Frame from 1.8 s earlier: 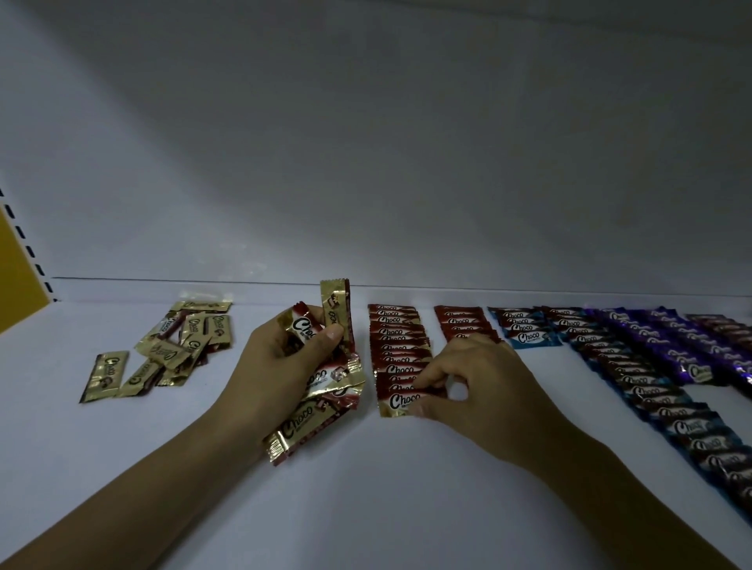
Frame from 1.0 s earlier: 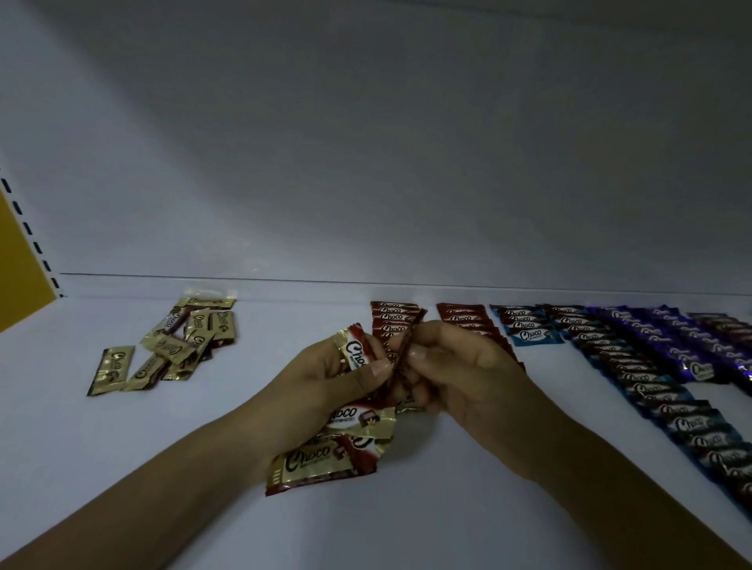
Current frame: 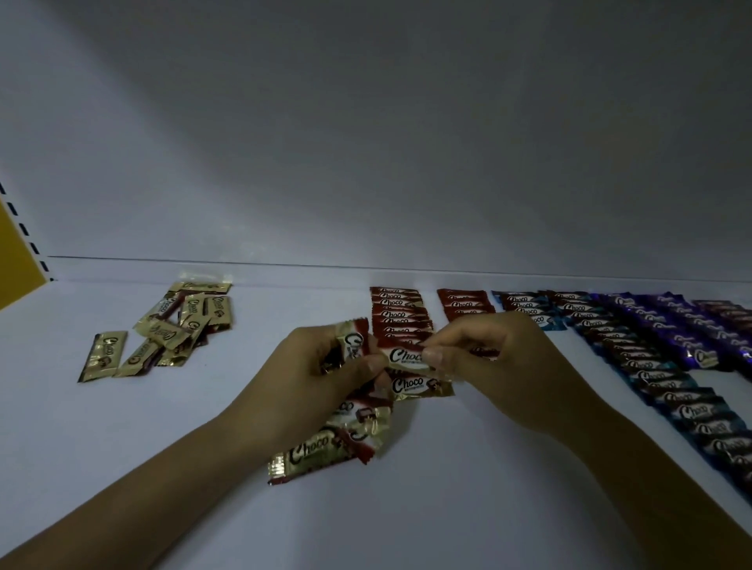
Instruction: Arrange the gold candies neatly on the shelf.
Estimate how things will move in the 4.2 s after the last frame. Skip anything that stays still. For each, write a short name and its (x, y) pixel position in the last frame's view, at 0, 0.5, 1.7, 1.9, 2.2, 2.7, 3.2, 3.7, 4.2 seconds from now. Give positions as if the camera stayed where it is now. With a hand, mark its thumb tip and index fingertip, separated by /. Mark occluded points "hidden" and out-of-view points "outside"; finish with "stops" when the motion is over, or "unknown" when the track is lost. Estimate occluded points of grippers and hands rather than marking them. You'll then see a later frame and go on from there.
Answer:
handful of gold and red Choco candies: (343, 417) (334, 400) (337, 399) (341, 394) (328, 330) (318, 311) (317, 333) (333, 347) (349, 359)
gold and red Choco candy: (414, 357) (422, 403) (405, 405) (405, 405) (405, 405) (405, 405) (405, 405) hidden hidden
gold and red Choco candy: hidden hidden (362, 348) (380, 357) (374, 350) (364, 351) (430, 428) (423, 416) (422, 420)
left hand: (380, 354)/(396, 370) (354, 333)/(370, 331) (363, 302)/(393, 332) (378, 302)/(411, 338) (376, 310)/(390, 336) (355, 298)/(348, 306) (324, 306)/(317, 312) (351, 319)/(341, 326) (395, 355)/(371, 344)
right hand: (423, 354)/(414, 353) (414, 395)/(418, 389) (362, 359)/(361, 334) (372, 345)/(368, 327) (377, 338)/(371, 298) (384, 318)/(369, 354) (431, 414)/(425, 405) (417, 405)/(419, 396) (393, 351)/(387, 343)

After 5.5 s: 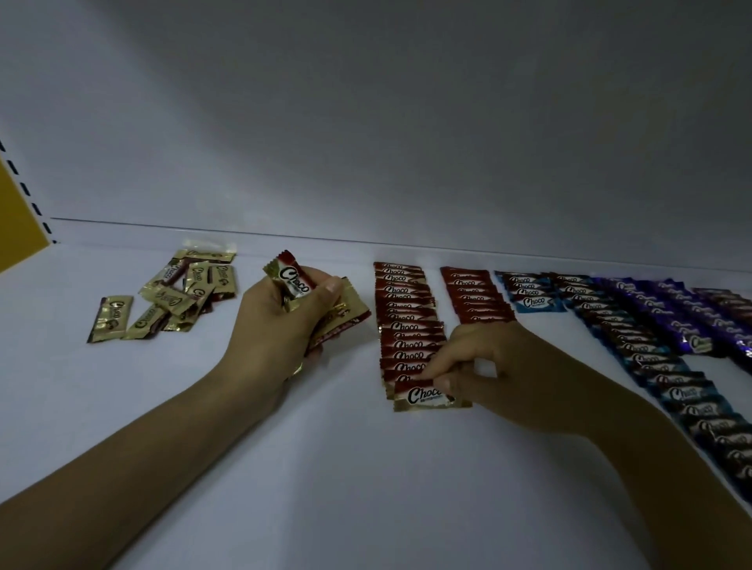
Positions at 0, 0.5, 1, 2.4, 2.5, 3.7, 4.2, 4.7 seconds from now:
handful of gold and red Choco candies: (317, 300) (324, 304) (330, 300) (366, 353) (366, 361) (349, 317) (374, 339) (368, 357)
gold and red Choco candy: hidden hidden (351, 319) (409, 321) (416, 328) (426, 409) stops
gold and red Choco candy: hidden hidden hidden hidden hidden (368, 289) (412, 308) (428, 297)
left hand: (334, 279)/(339, 288) (346, 284)/(348, 292) (364, 288)/(357, 293) (371, 328)/(393, 310) (372, 327)/(401, 314) (380, 283)/(377, 335) (419, 318)/(411, 366) (406, 316)/(407, 356)

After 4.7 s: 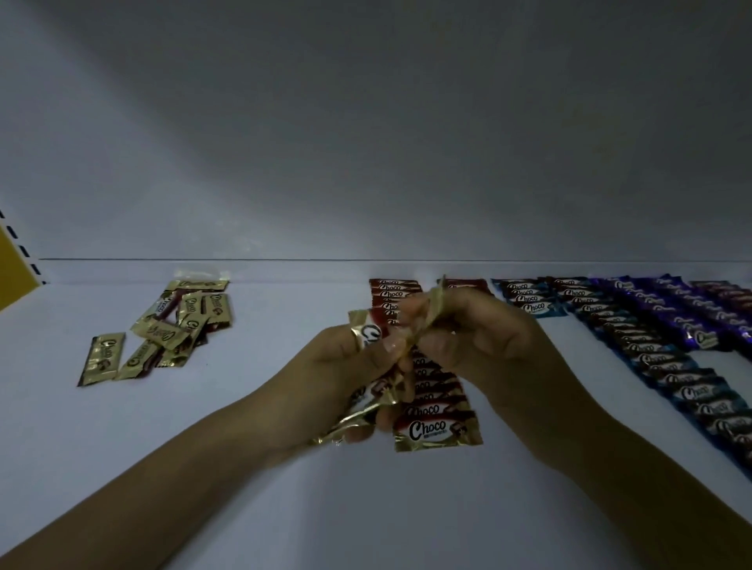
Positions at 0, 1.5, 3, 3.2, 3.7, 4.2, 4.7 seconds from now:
handful of gold and red Choco candies: (369, 382) (371, 329) (353, 355) (364, 375) (366, 378) (305, 314) (318, 322)
gold and red Choco candy: (425, 315) (441, 444) hidden hidden hidden hidden hidden
gold and red Choco candy: hidden (406, 344) (449, 463) (449, 463) (449, 463) (449, 463) hidden
gold and red Choco candy: hidden hidden (393, 341) (407, 368) (444, 325) (473, 391) (456, 475)
left hand: (405, 337)/(409, 378) (404, 316)/(416, 338) (414, 353)/(407, 361) (433, 381)/(432, 384) (437, 374)/(437, 389) (320, 319)/(331, 259) (347, 303)/(352, 295)
right hand: (420, 334)/(400, 313) (428, 327)/(442, 336) (425, 413)/(428, 398) (428, 369)/(432, 367) (453, 339)/(439, 336) (456, 365)/(465, 392) (441, 442)/(434, 440)

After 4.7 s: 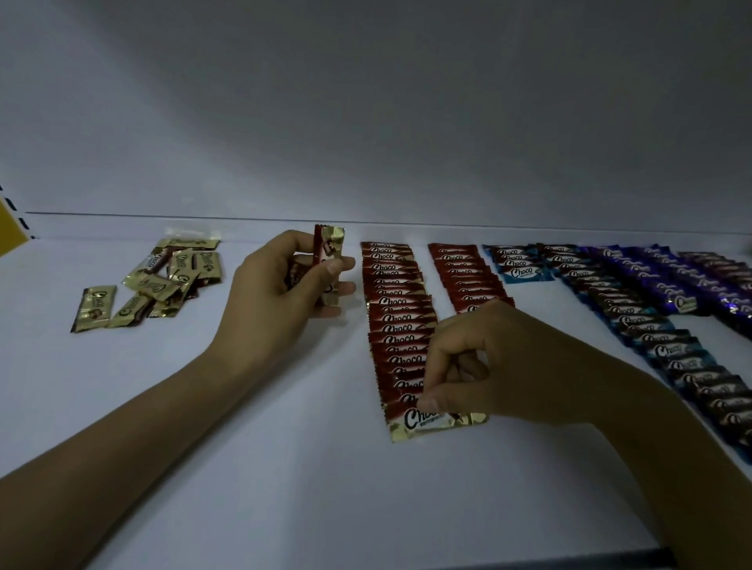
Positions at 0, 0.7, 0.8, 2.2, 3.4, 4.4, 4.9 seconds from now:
handful of gold and red Choco candies: (305, 274) (313, 286) (319, 293) (310, 281) hidden hidden hidden
gold and red Choco candy: (329, 259) (356, 260) (373, 262) (437, 431) (431, 431) (431, 431) hidden
gold and red Choco candy: hidden hidden hidden (335, 266) (426, 270) (433, 392) (436, 452)
left hand: (334, 256)/(339, 248) (358, 269)/(365, 270) (375, 280)/(387, 278) (332, 265)/(348, 240) (416, 282)/(394, 319) (350, 291)/(372, 295) (433, 489)/(453, 343)
right hand: (422, 389)/(416, 388) (411, 401)/(415, 398) (413, 391)/(426, 389) (429, 410)/(431, 412) (423, 296)/(398, 267) unknown

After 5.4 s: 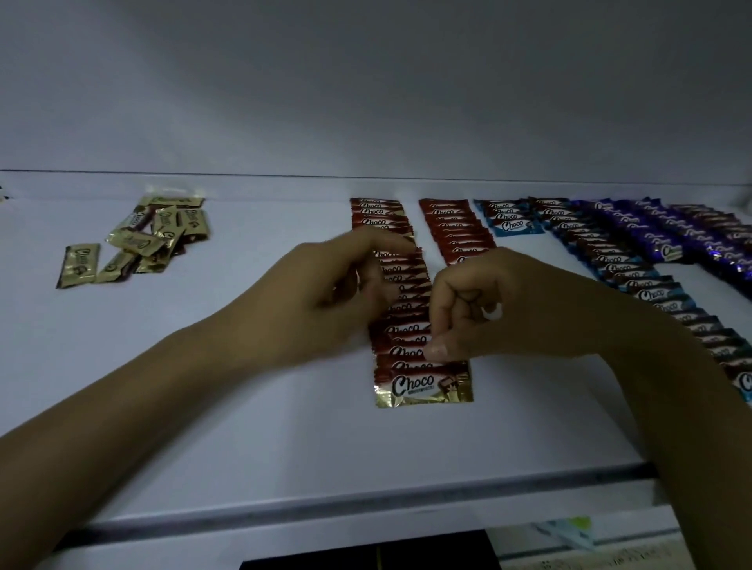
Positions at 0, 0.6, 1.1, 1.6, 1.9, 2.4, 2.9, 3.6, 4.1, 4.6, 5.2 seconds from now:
gold and red Choco candy: hidden (384, 227) (413, 213) (443, 425) (427, 411) (419, 402) stops
pile of gold candies: (143, 239) (143, 239) (143, 239) (143, 239) (143, 239) (143, 239) (143, 239) (149, 242) (168, 249) (155, 230) (45, 220)
left hand: (398, 290)/(417, 253) (363, 192)/(395, 173) (400, 259)/(395, 257) (376, 258)/(380, 235) (380, 276)/(385, 238) (380, 279)/(377, 229) (330, 256)/(324, 190) (182, 257)/(106, 188) (208, 266)/(173, 180) (173, 247)/(173, 215) (45, 172)/(34, 152)
right hand: (416, 331)/(434, 332) (400, 246)/(402, 254) (421, 219)/(415, 222) (437, 402)/(449, 411) (428, 395)/(434, 401) (414, 386)/(437, 378) (361, 262)/(357, 235) (132, 202)/(156, 201) (201, 205)/(195, 220) (196, 210)/(171, 211) (52, 262)/(101, 209)

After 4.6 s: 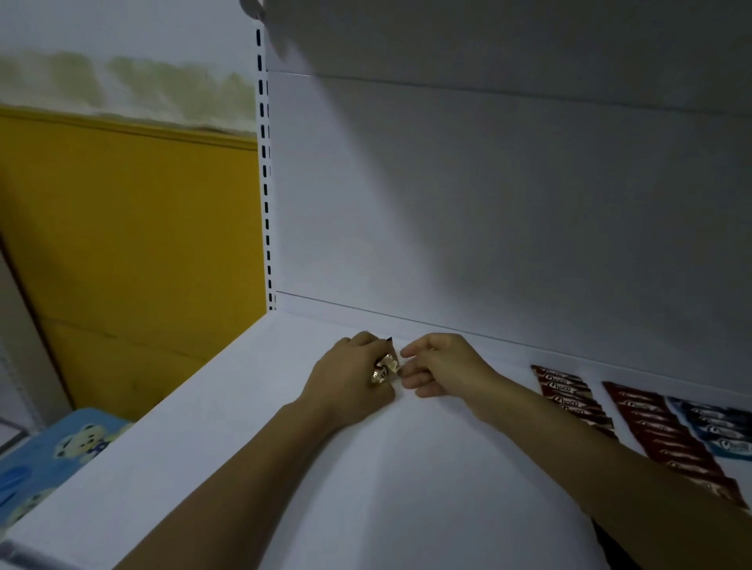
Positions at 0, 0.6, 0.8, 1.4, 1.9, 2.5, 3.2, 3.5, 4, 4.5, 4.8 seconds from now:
pile of gold candies: (383, 368) (327, 351) (312, 346) (325, 351) (370, 391) (378, 388) (408, 391) (441, 365) (517, 418) (534, 446) (533, 448)
gold and red Choco candy: hidden hidden hidden hidden hidden hidden (446, 372) (518, 339) (599, 432) outside outside
left hand: (392, 384)/(394, 356) (335, 316)/(337, 304) (320, 296)/(322, 305) (337, 317)/(350, 317) (384, 333)/(389, 344) (392, 348)/(410, 349) (429, 364)/(444, 366) (452, 330)/(472, 337) (540, 424)/(530, 421) (568, 456)/(543, 435) (557, 456)/(538, 435)
right hand: (417, 359)/(400, 356) (338, 393)/(352, 343) (306, 401)/(314, 375) (345, 387)/(370, 385) (368, 299)/(363, 313) (433, 286)/(409, 300) (442, 363)/(445, 365) (521, 335)/(518, 333) (605, 425)/(600, 424) outside outside

